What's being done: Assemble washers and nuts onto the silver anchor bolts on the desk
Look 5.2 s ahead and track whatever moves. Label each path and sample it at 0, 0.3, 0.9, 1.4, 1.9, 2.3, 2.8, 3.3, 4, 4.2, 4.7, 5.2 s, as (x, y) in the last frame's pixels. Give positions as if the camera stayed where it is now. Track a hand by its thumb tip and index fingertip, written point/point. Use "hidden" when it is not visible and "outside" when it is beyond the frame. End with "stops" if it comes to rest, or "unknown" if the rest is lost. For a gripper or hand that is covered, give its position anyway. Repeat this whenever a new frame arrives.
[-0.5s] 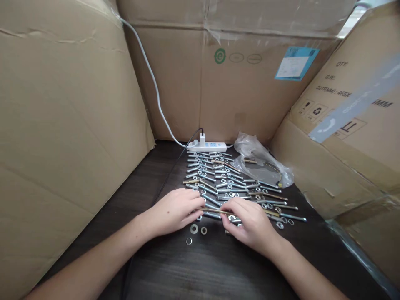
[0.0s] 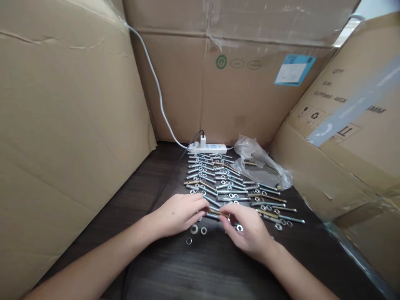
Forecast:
gold anchor bolt with sleeve: (214, 212) (211, 210) (203, 193) (199, 206) (198, 203) (195, 201) (197, 193) (198, 197) (197, 196) (199, 200) (200, 206) (202, 211)
large flat washer: (194, 229) (194, 229) (194, 229) (194, 229) (194, 229) (194, 229) (194, 229) (192, 232) (202, 225) (209, 214) (210, 217) (210, 220)
small hex nut: (204, 230) (204, 230) (204, 230) (207, 231) (209, 232) (225, 217) (250, 240) (250, 240) (250, 240) hidden hidden hidden
left hand: (205, 214)/(206, 214) (206, 214)/(209, 214) (201, 203)/(208, 191) (204, 198)/(201, 193) (199, 186)/(196, 192) (197, 184)/(195, 190) (193, 183)/(194, 190) (194, 185)/(196, 193) (194, 185)/(195, 193) (196, 187)/(197, 195) (199, 190)/(200, 201) (202, 197)/(200, 206)
right hand: (223, 218)/(219, 215) (224, 220)/(215, 213) (210, 235)/(205, 231) (211, 236)/(208, 232) (215, 233)/(210, 233) (220, 225)/(219, 219) (198, 233)/(194, 229) (196, 239)/(194, 234) (206, 229)/(204, 230) (213, 219)/(212, 219) (212, 220)/(213, 217) (212, 223)/(215, 227)

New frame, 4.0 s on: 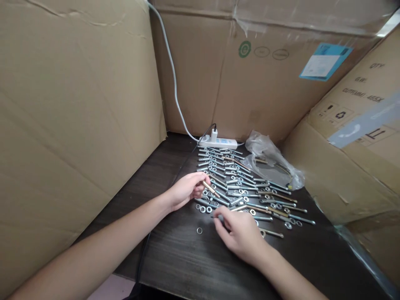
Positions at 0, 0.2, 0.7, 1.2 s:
gold anchor bolt with sleeve: (210, 188) (212, 192) (214, 198) (215, 203)
large flat washer: (213, 217) (221, 206) (222, 210) (223, 213)
left hand: (207, 177)/(208, 185) (209, 179)/(210, 188) (213, 183)/(213, 193) (216, 189)/(214, 198)
right hand: (218, 220)/(215, 221) (225, 211)/(223, 211) (225, 212)/(225, 209) (225, 215)/(227, 219)

